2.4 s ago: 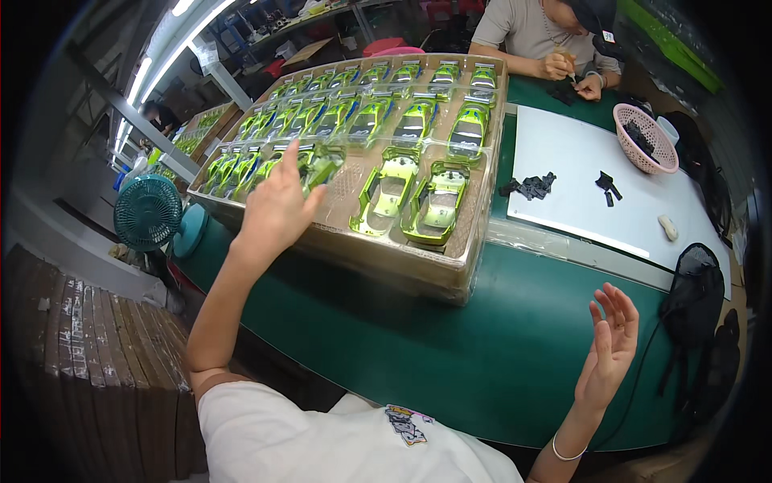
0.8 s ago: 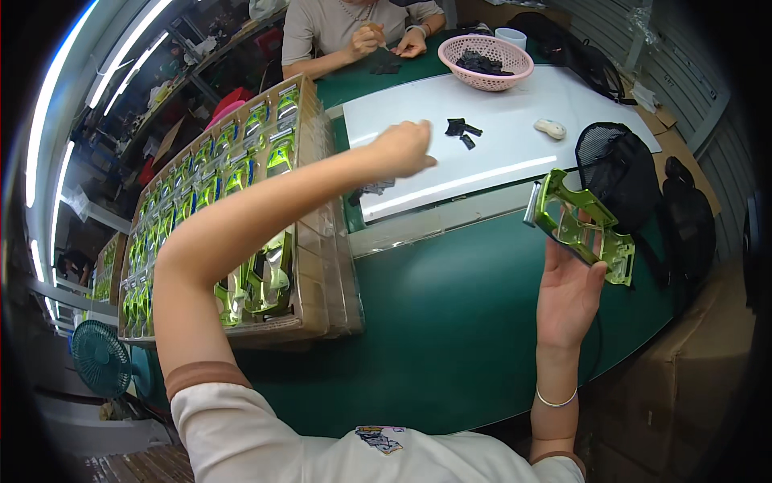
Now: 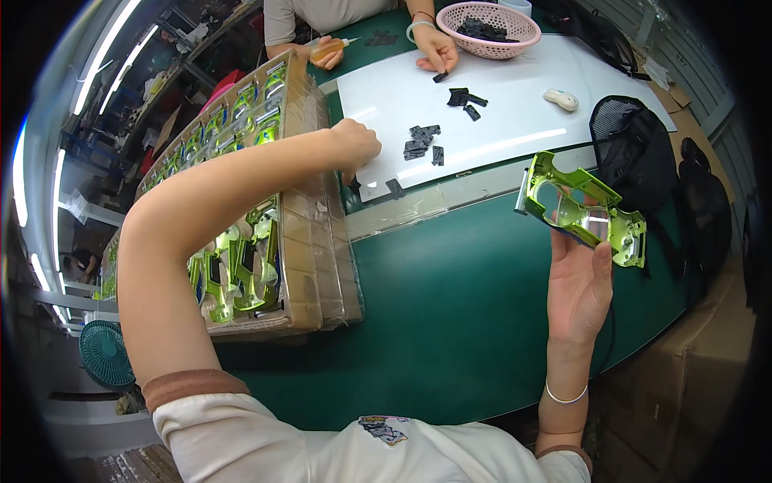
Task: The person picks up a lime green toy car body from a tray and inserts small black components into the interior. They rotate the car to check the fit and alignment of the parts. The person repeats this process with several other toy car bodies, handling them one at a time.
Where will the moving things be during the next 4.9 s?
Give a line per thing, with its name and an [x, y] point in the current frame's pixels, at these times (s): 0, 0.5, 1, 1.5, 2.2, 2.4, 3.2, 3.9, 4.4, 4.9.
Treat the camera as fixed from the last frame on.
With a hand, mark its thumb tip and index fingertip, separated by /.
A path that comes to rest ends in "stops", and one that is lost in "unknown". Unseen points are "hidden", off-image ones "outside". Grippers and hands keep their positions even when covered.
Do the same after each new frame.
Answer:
lime green toy car body: [583, 211] [565, 212] [523, 296] [520, 296] [520, 291] [547, 308] [536, 335] [535, 341] [533, 278] [559, 211]
small black plastic part: hidden hidden [519, 346] [517, 330] [518, 325] hidden hidden hidden hidden hidden
left hand: [348, 177]/[352, 160] [404, 139]/[402, 132] [480, 338]/[502, 328] [469, 328]/[502, 318] [474, 314]/[508, 302] [494, 330]/[517, 234] [480, 362]/[524, 281] [488, 371]/[522, 297] [491, 313]/[518, 228] [488, 108]/[495, 106]
right hand: [609, 243]/[600, 196] [562, 243]/[590, 195] [500, 343]/[557, 282] [489, 338]/[550, 284] [490, 356]/[558, 249] [594, 300]/[564, 215] [534, 305]/[539, 298] [501, 326]/[536, 308] [544, 259]/[539, 227] [580, 219]/[567, 196]

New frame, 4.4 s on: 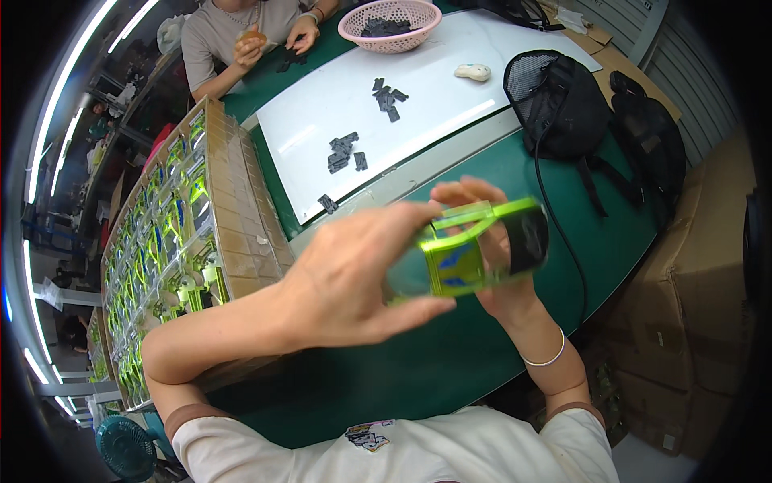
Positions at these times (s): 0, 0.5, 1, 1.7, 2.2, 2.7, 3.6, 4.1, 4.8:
lime green toy car body: [464, 251] [484, 179] [470, 185] [453, 212] [439, 225] [439, 225] [382, 225] [375, 264] [382, 277]
small black plastic part: hidden hidden [400, 96] [448, 186] [450, 196] [449, 198] hidden hidden hidden
left hand: [434, 297]/[433, 208] [397, 102]/[404, 98] [386, 102]/[389, 99] [406, 215]/[441, 191] [426, 210]/[429, 198] [422, 207]/[423, 204] [431, 203]/[424, 174] [450, 257]/[452, 220] [458, 265]/[460, 237]
right hand: [473, 230]/[463, 200] [506, 180]/[490, 162] [481, 195]/[484, 166] [438, 251]/[463, 176] [423, 269]/[458, 189] [416, 267]/[456, 189] [399, 282]/[445, 218] [444, 248]/[468, 223] [450, 257]/[473, 242]

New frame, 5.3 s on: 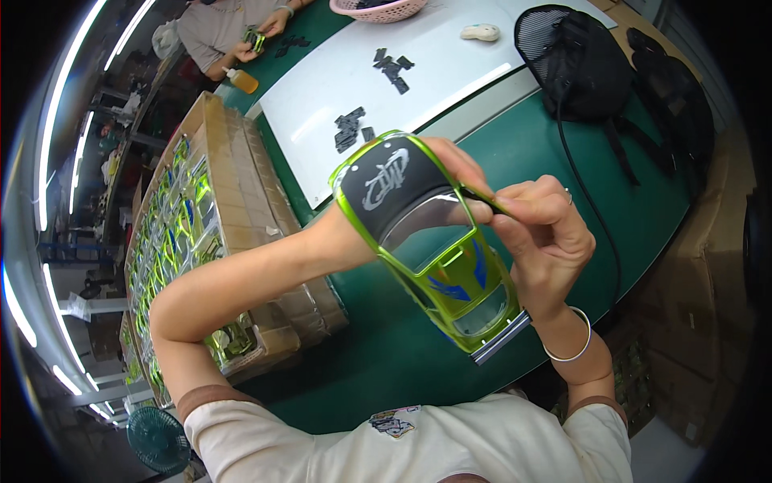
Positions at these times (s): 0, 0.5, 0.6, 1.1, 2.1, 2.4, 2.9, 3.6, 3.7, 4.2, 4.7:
lime green toy car body: [428, 245] [424, 155] [446, 140] [450, 138] [202, 330] [202, 330] [202, 330] hidden hidden hidden hidden
lime green toy car body: hidden hidden hidden hidden hidden [176, 362] [97, 264] [586, 132] [555, 137] [523, 157] [490, 235]
small black plastic part: hidden hidden hidden hidden hidden hidden hidden hidden [403, 66] [436, 89] [482, 264]
left hand: [478, 218]/[474, 195] [424, 130]/[433, 114] [400, 102]/[447, 108] [463, 193]/[468, 95] [184, 338]/[172, 344] [180, 347]/[175, 360] [110, 293]/[88, 242] [420, 91]/[404, 90] [410, 85]/[384, 92] [426, 93]/[434, 91] [438, 274]/[464, 258]
right hand: [479, 220]/[498, 204] [429, 248]/[472, 140] [442, 226]/[488, 130] [451, 226]/[527, 122] [452, 205]/[453, 146] [452, 206]/[450, 153] [425, 259]/[407, 204] [597, 154]/[589, 113] [559, 158]/[568, 114] [484, 196]/[535, 107] [496, 258]/[507, 209]

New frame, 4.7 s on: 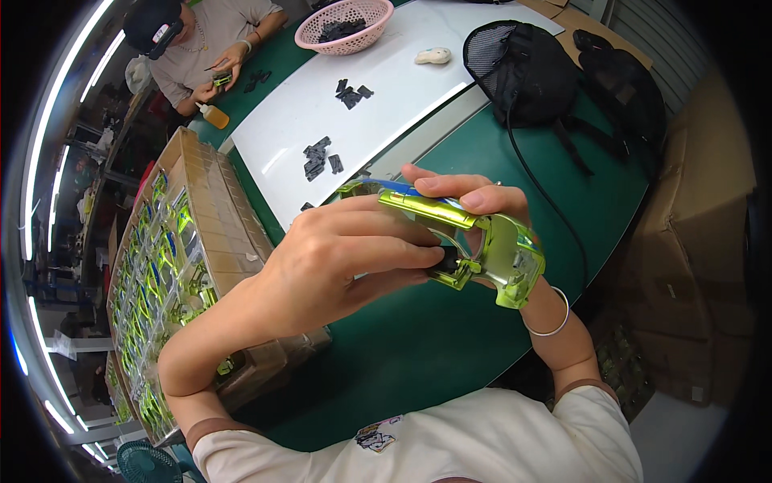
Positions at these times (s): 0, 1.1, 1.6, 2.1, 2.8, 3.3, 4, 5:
lime green toy car body: [446, 229] [376, 231] [356, 185] [358, 179] [384, 158] [398, 187] [392, 186] [355, 217]
small black plastic part: [445, 258] [320, 120] [326, 118] [327, 126] [374, 136] [392, 166] hidden hidden
left hand: [407, 273]/[428, 255] [314, 114]/[320, 115] [315, 118]/[313, 117] [318, 122]/[307, 122] [363, 152]/[359, 144] [376, 178]/[372, 168] [380, 176]/[377, 154] [397, 186]/[398, 166]
right hand: [456, 250]/[458, 204] [376, 255]/[377, 143] [363, 213]/[333, 110] [369, 209]/[331, 114] [377, 193]/[385, 119] [373, 233]/[401, 159] [377, 245]/[391, 136] [406, 208]/[423, 166]

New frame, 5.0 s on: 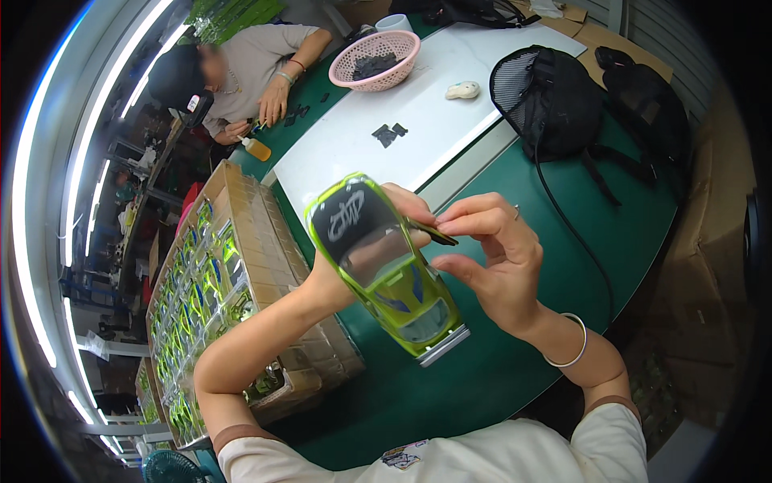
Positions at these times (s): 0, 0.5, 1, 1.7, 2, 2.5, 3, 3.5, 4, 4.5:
lime green toy car body: [384, 266] [395, 285] [406, 239] [478, 174] [480, 173] [446, 247] [445, 255] [454, 266] [454, 261] [450, 259]
small black plastic part: [371, 203] [371, 203] [371, 203] [371, 203] [370, 191] [467, 278] [471, 283] [471, 293] stops
left hand: [421, 237]/[422, 218] [431, 267]/[426, 245] [408, 222]/[396, 200] [374, 199]/[380, 191] [361, 193]/[361, 186] [439, 296]/[450, 275] [425, 299]/[449, 279] [441, 301]/[460, 284] [437, 302]/[461, 289] [421, 298]/[454, 285]
right hand: [430, 256]/[445, 219] [433, 258]/[444, 244] [418, 275]/[419, 203] [459, 201]/[483, 142] [458, 203]/[485, 141] [448, 278]/[462, 229] [447, 280]/[458, 241] [447, 293]/[462, 251] [449, 295]/[465, 240] [439, 307]/[453, 232]

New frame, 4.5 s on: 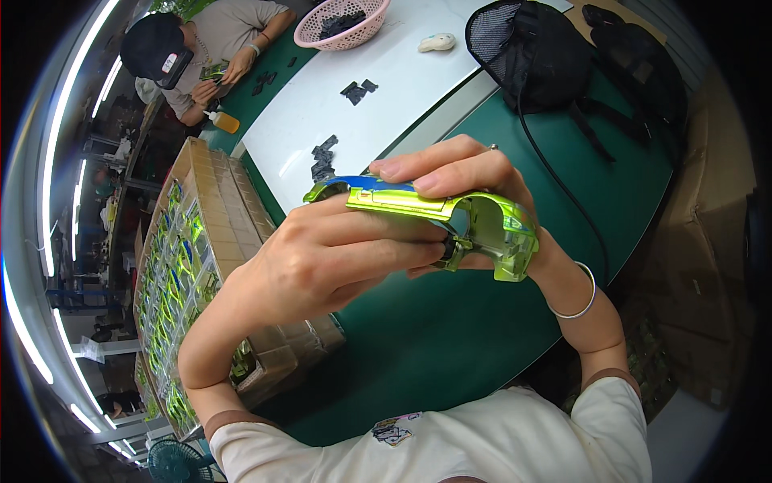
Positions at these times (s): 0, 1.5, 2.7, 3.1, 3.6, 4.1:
lime green toy car body: [422, 217] [445, 286] [487, 272] [477, 257] [464, 225] [450, 173]
left hand: [395, 263]/[430, 247] [413, 277]/[420, 187] [440, 297]/[440, 219] [440, 289]/[429, 209] [432, 272]/[412, 184] [429, 240]/[393, 151]
right hand: [413, 274]/[423, 184] [418, 272]/[432, 254] [431, 269]/[455, 233] [461, 231]/[456, 214] [437, 227]/[432, 155] [437, 255]/[453, 222]

